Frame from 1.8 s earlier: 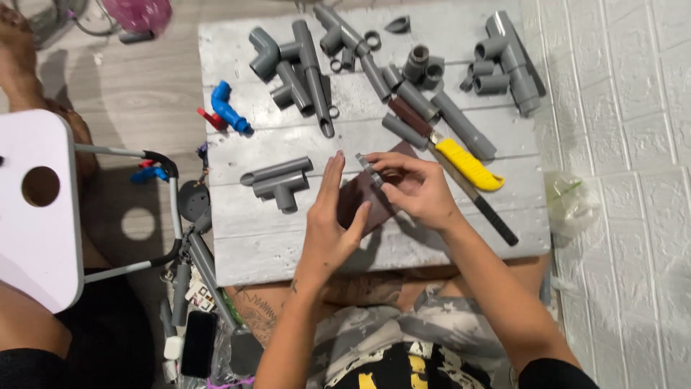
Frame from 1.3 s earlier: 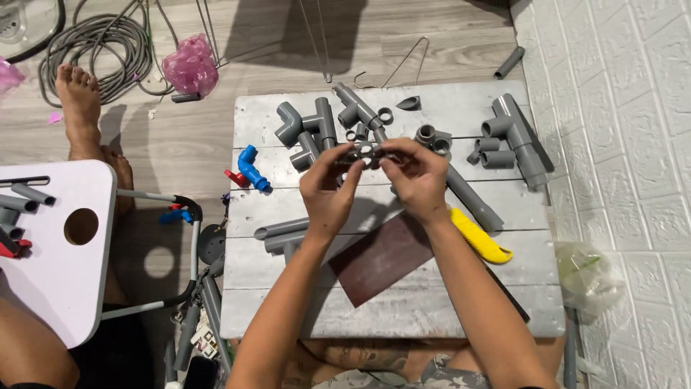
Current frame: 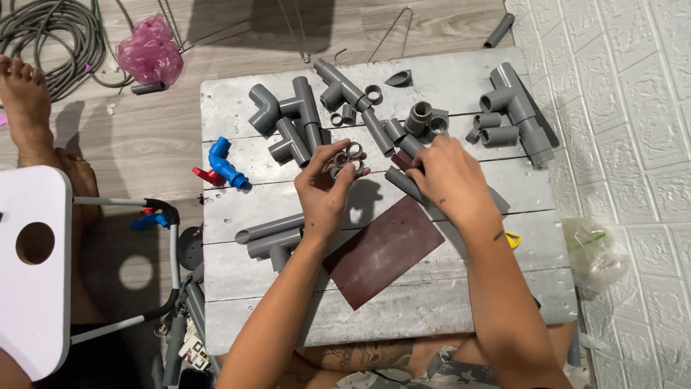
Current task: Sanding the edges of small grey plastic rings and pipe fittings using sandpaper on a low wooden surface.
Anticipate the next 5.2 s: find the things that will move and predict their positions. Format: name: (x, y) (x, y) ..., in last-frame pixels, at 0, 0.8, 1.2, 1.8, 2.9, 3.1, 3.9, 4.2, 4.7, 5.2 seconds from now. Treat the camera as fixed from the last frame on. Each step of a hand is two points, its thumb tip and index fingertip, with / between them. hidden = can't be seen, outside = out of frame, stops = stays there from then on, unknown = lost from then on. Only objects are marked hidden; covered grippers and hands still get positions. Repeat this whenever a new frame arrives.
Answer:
cluster of small grey plastic rings: (347, 161) (355, 150) (351, 156) (350, 154) (343, 160) (340, 161) (347, 170) (351, 159) (360, 150) (356, 151)
folded strip of brown sandpaper: (405, 162) (386, 145) (373, 154) (374, 146) (364, 155) (361, 154) (357, 154) (374, 141) (380, 132) (368, 138)
left hand: (355, 160)/(349, 137) (361, 167)/(345, 122) (360, 165)/(349, 132) (343, 158)/(338, 134) (352, 153)/(360, 160) (351, 149)/(357, 157) (350, 147)/(359, 168) (347, 171)/(344, 134) (360, 167)/(361, 126) (358, 152)/(347, 134)
right hand: (417, 172)/(420, 170) (380, 142)/(384, 143) (366, 157)/(364, 152) (379, 156)/(362, 143) (367, 153)/(366, 147) (366, 154)/(364, 147) (365, 153)/(362, 142) (379, 143)/(379, 137) (382, 142)/(390, 132) (378, 151)/(368, 130)

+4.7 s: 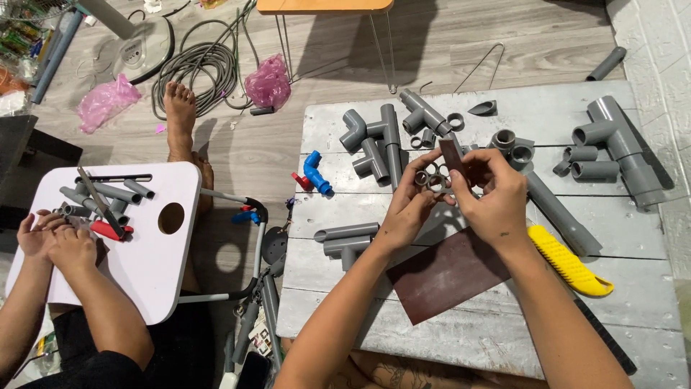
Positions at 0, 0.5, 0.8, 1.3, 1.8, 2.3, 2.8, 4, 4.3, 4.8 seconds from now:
cluster of small grey plastic rings: (433, 178) (430, 177) (428, 173) (426, 176) (431, 169) (445, 174) (441, 176) (439, 174) (447, 177) (456, 183)
folded strip of brown sandpaper: (455, 162) (442, 165) (436, 170) (437, 175) (447, 167) (458, 170) (454, 171) (452, 159) (457, 159) (463, 161)
left hand: (431, 194)/(436, 157) (432, 178)/(423, 161) (428, 179)/(419, 167) (431, 177)/(420, 166) (436, 175)/(428, 162) (443, 179)/(442, 163) (440, 185)/(438, 167) (440, 183)/(436, 168) (444, 186)/(441, 170) (448, 195)/(450, 177)
right hand: (455, 171)/(464, 162) (451, 177)/(444, 159) (438, 183)/(432, 160) (445, 181)/(431, 162) (449, 178)/(450, 158) (455, 174)/(456, 163) (453, 169)/(452, 163) (451, 168)/(459, 158) (456, 168)/(465, 159) (466, 168)/(467, 159)

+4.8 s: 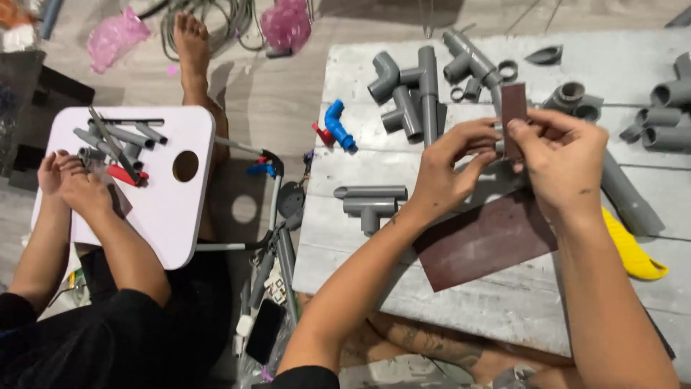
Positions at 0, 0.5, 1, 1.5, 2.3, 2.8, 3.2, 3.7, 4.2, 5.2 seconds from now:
cluster of small grey plastic rings: (502, 144) (492, 142) (487, 134) (496, 140) (486, 136) (476, 130) (485, 135) (478, 124) (509, 208) (488, 265)
folded strip of brown sandpaper: (514, 119) (506, 123) (498, 120) (530, 100) (501, 118) (489, 130) (497, 122) (494, 124) (556, 226) (532, 257)
left hand: (491, 158)/(496, 137) (486, 157)/(489, 131) (484, 145)/(487, 129) (496, 152)/(492, 134) (486, 148)/(480, 130) (472, 139)/(471, 126) (481, 145)/(478, 131) (476, 135)/(473, 121) (499, 222)/(502, 206) (477, 277)/(489, 246)
right hand: (517, 127)/(519, 117) (507, 131)/(509, 119) (496, 132)/(506, 117) (524, 112)/(542, 93) (500, 128)/(509, 110) (493, 137)/(497, 122) (501, 128)/(508, 116) (496, 132)/(502, 119) (557, 229)/(557, 217) (539, 265)/(534, 258)

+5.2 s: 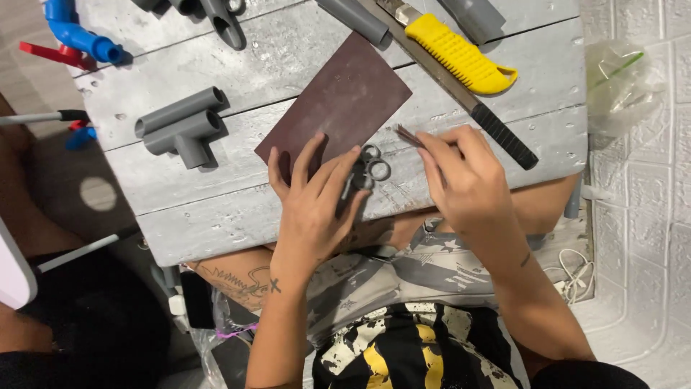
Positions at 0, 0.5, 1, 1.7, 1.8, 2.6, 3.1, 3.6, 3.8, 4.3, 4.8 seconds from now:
cluster of small grey plastic rings: (369, 168) (393, 171) (391, 176) (393, 179) (392, 178) (392, 180) stops
folded strip of brown sandpaper: (411, 138) (408, 186) (406, 200) (400, 190) (401, 193) (393, 183) (396, 191) (443, 199) (397, 190) (393, 187) (389, 179)
left hand: (364, 184)/(359, 146) (399, 191)/(382, 142) (401, 195)/(372, 131) (403, 205)/(373, 125) (404, 206)/(373, 125) (406, 205)/(365, 118) (400, 208)/(363, 115) (409, 212)/(364, 116) (413, 210)/(367, 115) (412, 206)/(362, 113) (396, 215)/(370, 114)
right hand: (421, 145)/(414, 138) (421, 195)/(417, 183) (411, 202)/(409, 191) (406, 198)/(402, 185) (408, 204)/(403, 192) (407, 197)/(401, 184) (411, 207)/(404, 191) (452, 211)/(453, 199) (412, 206)/(407, 192) (409, 204)/(403, 188) (406, 193)/(399, 181)

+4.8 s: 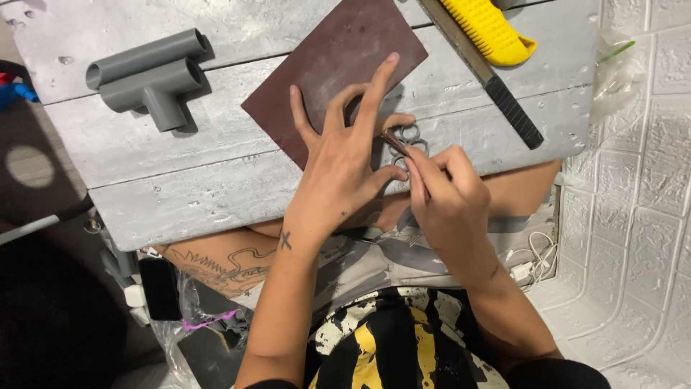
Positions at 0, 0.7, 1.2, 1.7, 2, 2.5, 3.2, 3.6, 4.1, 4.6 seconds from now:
folded strip of brown sandpaper: (397, 146) (394, 146) (432, 169) (404, 159) (399, 153) (393, 145) (393, 149) (398, 155) (392, 153) (394, 159)
left hand: (400, 185)/(389, 67) (402, 181)/(385, 65) (400, 175)/(376, 62) (402, 174)/(376, 59) (398, 175)/(377, 61) (394, 178)/(385, 68) (398, 180)/(388, 69) (404, 181)/(390, 68) (393, 173)/(395, 72) (393, 183)/(394, 77)
right hand: (414, 161)/(409, 148) (414, 163)/(406, 145) (446, 185)/(442, 170) (421, 180)/(415, 161) (417, 173)/(409, 157) (411, 157)/(402, 146) (415, 165)/(403, 148) (419, 175)/(409, 157) (403, 165)/(397, 148) (416, 176)/(406, 161)

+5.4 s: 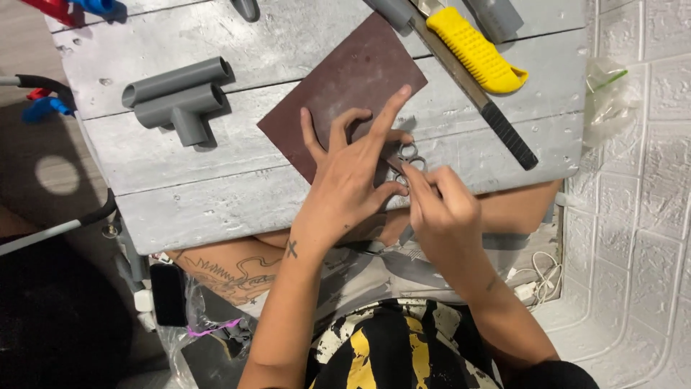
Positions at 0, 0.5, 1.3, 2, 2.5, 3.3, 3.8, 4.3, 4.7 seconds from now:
cluster of small grey plastic rings: (406, 164) (403, 167) (402, 167) (402, 165) (402, 164) (388, 160) (351, 212) outside outside
folded strip of brown sandpaper: (396, 163) (396, 161) (401, 171) (392, 177) (410, 169) (457, 148) (461, 150) outside outside
left hand: (407, 201)/(396, 95) (399, 196)/(402, 99) (400, 198)/(400, 100) (398, 195)/(401, 100) (399, 193)/(404, 102) (400, 193)/(366, 87) unknown
right hand: (417, 181)/(406, 163) (418, 176)/(403, 158) (422, 166)/(414, 158) (425, 170)/(405, 161) (407, 184)/(396, 175) (452, 170)/(461, 145) (449, 182)/(462, 154) (416, 9)/outside outside

